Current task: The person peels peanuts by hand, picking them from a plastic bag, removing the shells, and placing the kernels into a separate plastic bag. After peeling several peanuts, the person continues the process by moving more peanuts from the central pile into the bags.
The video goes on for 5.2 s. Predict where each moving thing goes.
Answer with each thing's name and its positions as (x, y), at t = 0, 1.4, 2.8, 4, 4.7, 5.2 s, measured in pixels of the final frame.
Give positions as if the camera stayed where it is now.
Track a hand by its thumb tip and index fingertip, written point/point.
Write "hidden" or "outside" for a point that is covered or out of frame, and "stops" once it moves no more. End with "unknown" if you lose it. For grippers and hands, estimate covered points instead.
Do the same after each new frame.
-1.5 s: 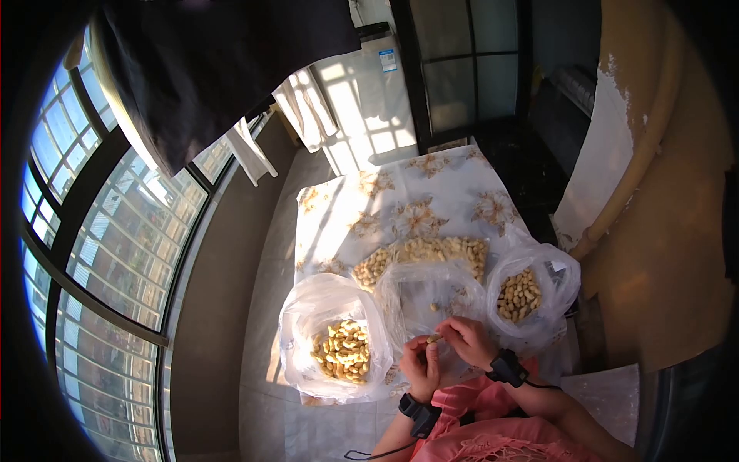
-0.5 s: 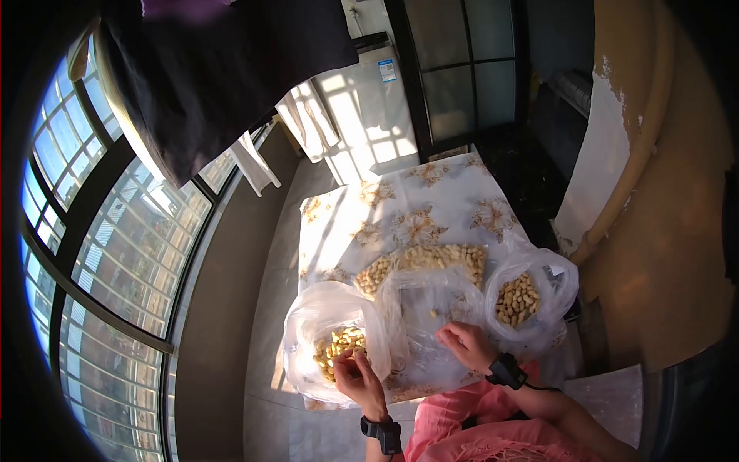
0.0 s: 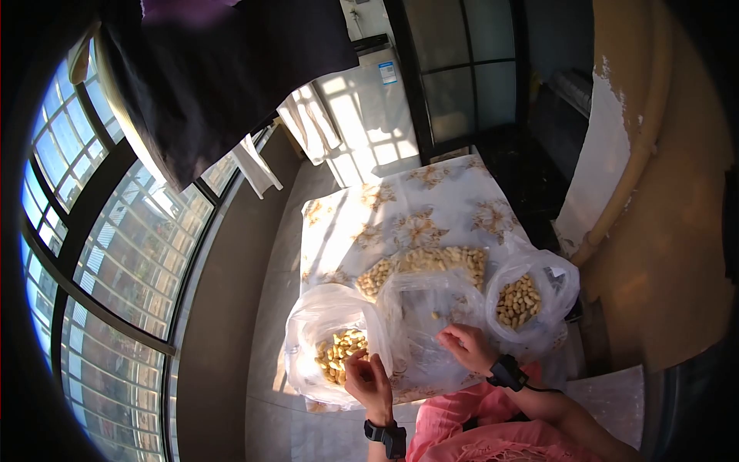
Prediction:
left hand: (375, 355)/(365, 352) (441, 339)/(417, 323) (450, 339)/(431, 324) (437, 337)/(436, 333) (438, 338)/(435, 335) (430, 338)/(433, 333)
right hand: (443, 338)/(441, 338) (441, 358)/(435, 346) (441, 352)/(437, 343) (441, 344)/(444, 335) stops

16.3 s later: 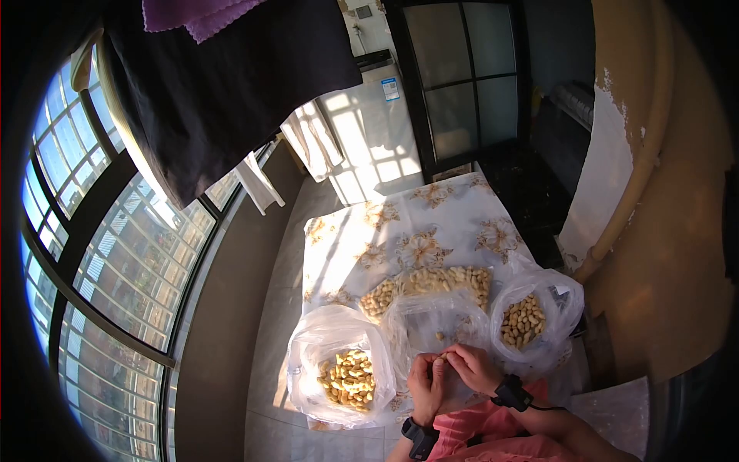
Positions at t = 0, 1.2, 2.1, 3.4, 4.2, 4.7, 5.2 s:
peanut in shell: (443, 356) (442, 356) (428, 378) hidden hidden hidden hidden
left hand: (441, 359)/(438, 360) (439, 359)/(437, 357) (427, 379)/(423, 376) (423, 386)/(425, 377) (425, 384)/(422, 379) (402, 373)/(401, 369) (427, 426)/(433, 427)
right hand: (449, 356)/(446, 355) (452, 355)/(452, 354) (447, 361)/(448, 358) (483, 373)/(482, 367) (484, 362)/(487, 357) (476, 410)/(483, 373) (427, 420)/(425, 382)

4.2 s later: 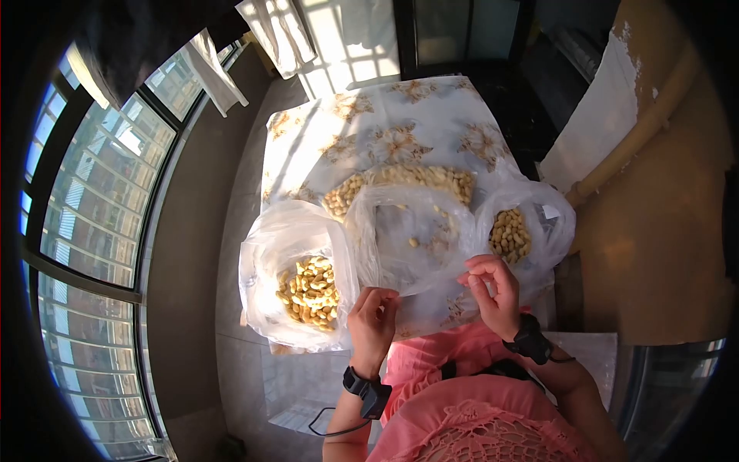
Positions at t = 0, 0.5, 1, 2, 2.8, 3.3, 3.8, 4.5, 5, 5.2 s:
left hand: (398, 301)/(394, 295) (373, 287)/(371, 282) (398, 349)/(404, 351) (378, 329)/(395, 318) (374, 335)/(396, 328) (386, 336)/(410, 332) (394, 343)/(422, 349) (412, 235)/(403, 214) (426, 251)/(419, 231) (431, 258)/(425, 239)
right hand: (468, 280)/(472, 275) (453, 336)/(462, 293) (399, 345)/(397, 298) (388, 342)/(370, 316) (399, 362)/(384, 347) (410, 364)/(397, 354) (476, 306)/(468, 306) (436, 303)/(432, 284) (438, 261)/(452, 221) (437, 231)/(466, 189)

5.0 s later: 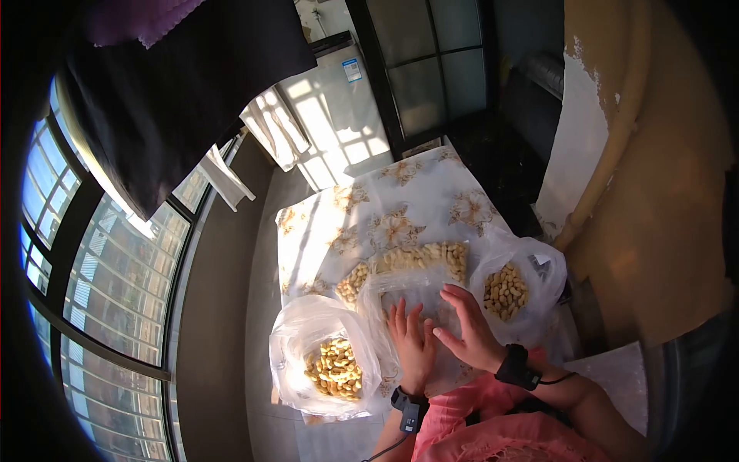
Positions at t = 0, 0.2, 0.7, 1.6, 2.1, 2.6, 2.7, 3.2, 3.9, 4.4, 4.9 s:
handful of peanuts: hidden hidden hidden (418, 289) (418, 289) (417, 290) (409, 293) (411, 295) (425, 308) stops
left hand: (429, 322)/(421, 306) (436, 326)/(427, 312) (434, 325)/(426, 311) (431, 327)/(419, 313) (423, 326)/(402, 307) (421, 331)/(403, 308) (419, 333)/(403, 307) (420, 343)/(402, 317) (421, 338)/(412, 314) (418, 327)/(413, 303) (419, 325)/(415, 307)
right hand: (438, 330)/(443, 295) (434, 304)/(453, 264) (440, 262)/(449, 259) (452, 269)/(443, 254) (423, 320)/(415, 308) (428, 306)/(423, 280) (424, 312)/(415, 288) (413, 309)/(411, 283) (438, 328)/(435, 299) (437, 324)/(426, 301) (430, 324)/(423, 307)

